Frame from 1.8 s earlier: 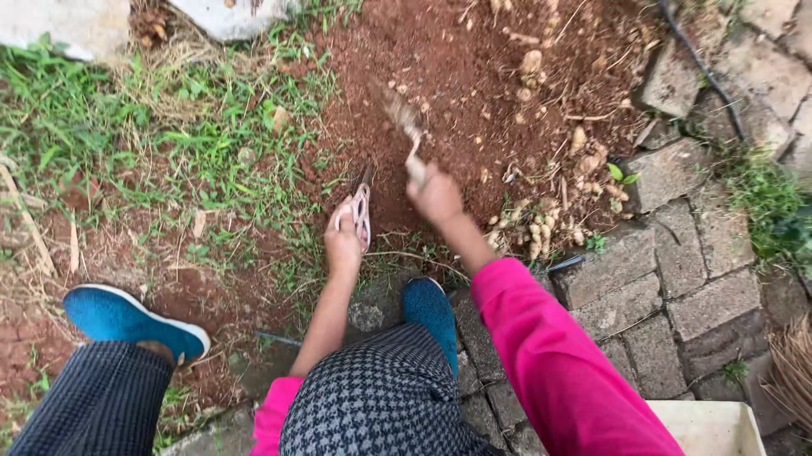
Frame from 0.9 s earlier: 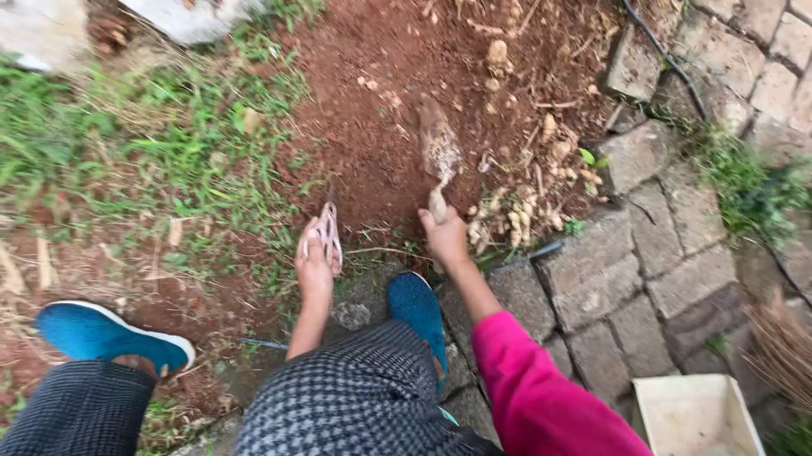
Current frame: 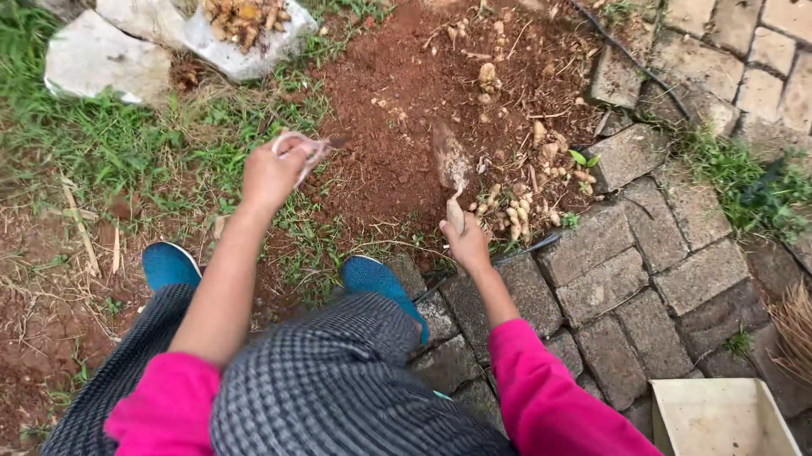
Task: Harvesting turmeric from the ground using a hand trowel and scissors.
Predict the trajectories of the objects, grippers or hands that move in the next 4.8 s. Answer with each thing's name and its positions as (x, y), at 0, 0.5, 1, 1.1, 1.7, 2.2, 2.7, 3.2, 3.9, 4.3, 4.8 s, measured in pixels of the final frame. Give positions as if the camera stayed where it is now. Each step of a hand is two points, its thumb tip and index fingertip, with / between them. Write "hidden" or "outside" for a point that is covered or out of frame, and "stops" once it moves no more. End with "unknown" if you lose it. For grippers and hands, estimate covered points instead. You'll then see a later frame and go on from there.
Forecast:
hand trowel with wooden handle: (454, 180) (421, 136) (427, 121) (444, 121) (422, 181) (425, 149) (399, 130) (402, 124) (367, 110) (355, 133) (401, 117)
pink-handled scissors: (308, 149) (362, 180) (349, 172) (348, 171) (347, 157) (350, 167) (371, 147) (369, 144) (351, 152) (340, 171) (367, 174)
left hand: (305, 148)/(309, 151) (364, 184)/(362, 173) (344, 173)/(344, 170) (346, 171)/(344, 167) (348, 156)/(345, 158) (349, 170)/(349, 167) (371, 149)/(368, 146) (369, 152)/(369, 144) (347, 149)/(346, 144) (337, 167)/(329, 166) (364, 179)/(359, 176)
right hand: (443, 223)/(456, 217) (436, 199)/(453, 204) (447, 189)/(457, 192) (450, 185)/(458, 186) (436, 248)/(446, 242) (438, 225)/(446, 222) (419, 208)/(433, 206) (416, 202)/(434, 204) (396, 189)/(416, 177) (392, 206)/(404, 183) (424, 198)/(440, 192)

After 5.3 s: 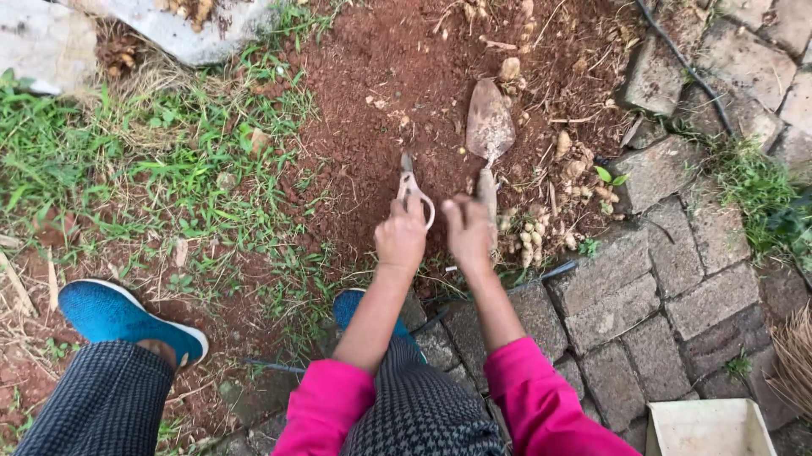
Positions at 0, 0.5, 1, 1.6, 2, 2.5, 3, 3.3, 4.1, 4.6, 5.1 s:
pink-handled scissors: (410, 190) (401, 199) (386, 178) (425, 196) (417, 183) (414, 194) (399, 189) (404, 192) (392, 191) (391, 192) (416, 193)
left hand: (412, 207)/(411, 191) (417, 226)/(404, 212) (398, 225)/(391, 211) (441, 217)/(426, 207) (423, 210)/(412, 197) (429, 209)/(412, 192) (414, 216)/(401, 202) (424, 223)/(407, 211) (413, 216)/(392, 212) (398, 212)/(386, 199) (433, 227)/(415, 211)
right hand: (449, 204)/(453, 205) (410, 202)/(404, 203) (389, 187)/(384, 182) (432, 200)/(428, 208) (425, 188)/(418, 184) (423, 194)/(419, 197) (409, 192)/(403, 194) (413, 193)/(407, 199) (399, 195)/(393, 206) (396, 186)/(390, 192) (423, 198)/(419, 205)

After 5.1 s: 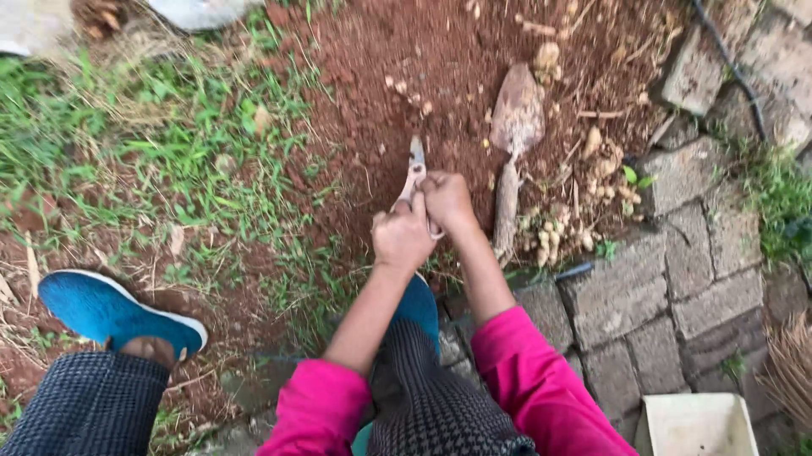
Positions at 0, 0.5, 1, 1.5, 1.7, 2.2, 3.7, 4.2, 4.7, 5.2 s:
pink-handled scissors: (416, 177) (426, 176) (423, 172) (439, 179) (439, 190) (436, 170) (448, 76) (426, 190) (417, 176) (408, 172)
left hand: (434, 217)/(415, 199) (434, 198)/(425, 186) (418, 208)/(417, 190) (447, 222)/(436, 196) (453, 243)/(449, 226) (429, 182)/(430, 196) (437, 109)/(448, 116) (419, 208)/(424, 212) (408, 193)/(410, 192) (400, 189)/(412, 192)
right hand: (423, 183)/(418, 189) (438, 176)/(430, 178) (427, 182)/(423, 178) (447, 183)/(441, 177) (450, 191)/(447, 189) (442, 175)/(446, 176) (461, 89)/(464, 79) (439, 192)/(443, 180) (428, 182)/(433, 173) (417, 179)/(422, 174)

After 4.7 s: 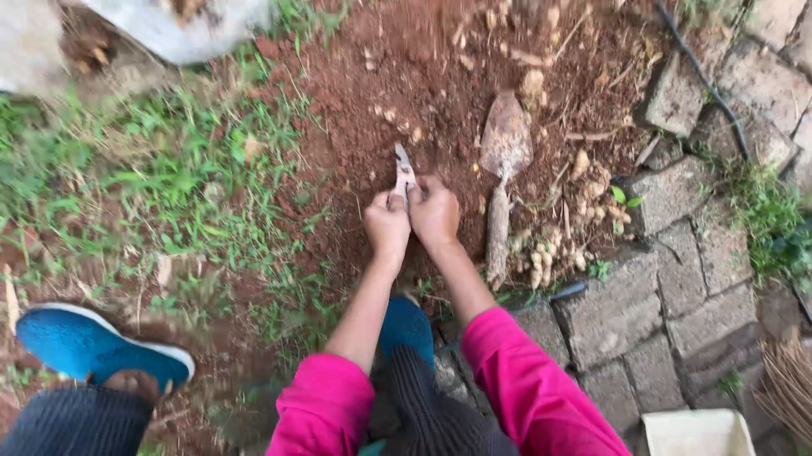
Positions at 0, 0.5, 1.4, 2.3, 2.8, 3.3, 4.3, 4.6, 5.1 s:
pink-handled scissors: (405, 177) (396, 173) (389, 196) (400, 174) (395, 171) (417, 156) (397, 37) (377, 131) (383, 115)
left hand: (395, 194)/(397, 193) (388, 190)/(400, 194) (379, 215)/(384, 218) (390, 199)/(396, 199) (387, 188)/(395, 188) (411, 176)/(422, 177) (390, 140)/(394, 139) (365, 146)/(373, 154) (372, 135)/(379, 141)
right hand: (414, 183)/(420, 175) (404, 180)/(410, 175) (398, 203)/(402, 196) (413, 185)/(419, 178) (405, 182)/(408, 176) (424, 159)/(429, 158) (409, 126)/(416, 116) (385, 137)/(392, 132) (396, 128)/(400, 127)

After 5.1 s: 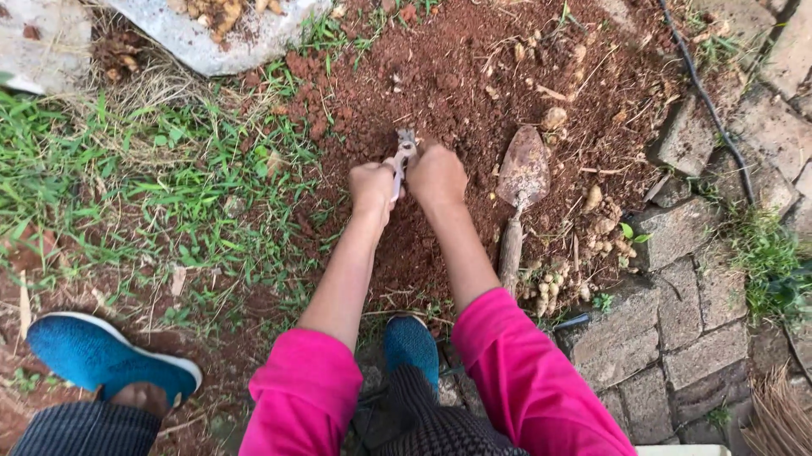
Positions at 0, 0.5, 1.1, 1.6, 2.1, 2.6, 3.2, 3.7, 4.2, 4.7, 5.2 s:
hand trowel with wooden handle: (521, 204) (521, 204) (513, 219) (438, 182) (449, 169) (515, 208) stops
pink-handled scissors: (403, 156) (394, 144) (390, 213) (386, 201) (382, 184) (414, 234) (431, 224) (453, 222) (455, 236) (463, 224) (446, 244)
left hand: (391, 174)/(397, 180) (380, 169)/(384, 159) (388, 235)/(383, 228) (384, 213)/(380, 207) (378, 205)/(375, 198) (409, 250)/(412, 252) (435, 229)/(430, 235) (447, 236)/(446, 226) (451, 242)/(457, 244) (454, 228)/(456, 223) (441, 256)/(447, 257)
right hand: (416, 169)/(419, 168) (404, 151)/(410, 143) (490, 265)/(512, 256) (451, 221)/(454, 194) (458, 214)/(472, 189) (473, 243)/(486, 222) (445, 229)/(432, 227) (474, 233)/(468, 222) (470, 240)/(467, 235) (469, 238)/(472, 228) (456, 257)/(454, 256)

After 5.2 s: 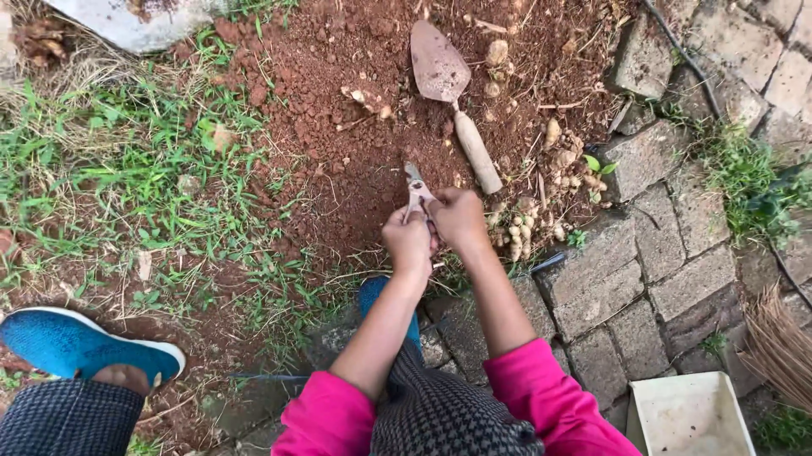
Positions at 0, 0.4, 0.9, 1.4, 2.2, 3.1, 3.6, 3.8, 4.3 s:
pink-handled scissors: (419, 196) (412, 194) (426, 218) (409, 187) (411, 217) (481, 157) (415, 233) (410, 223) (382, 171)
left hand: (415, 209)/(421, 209) (411, 197)/(416, 198) (426, 225)/(433, 223) (409, 202)/(415, 201) (412, 227)/(423, 229) (475, 185)/(476, 170) (416, 248)/(427, 252) (404, 234)/(414, 239) (373, 189)/(388, 188)
right hand: (430, 207)/(429, 207) (423, 197)/(423, 197) (432, 223)/(434, 235) (417, 195)/(416, 209) (422, 227)/(428, 238) (493, 178)/(488, 197) (425, 237)/(429, 252) (414, 223)/(423, 244) (401, 233)/(400, 237)

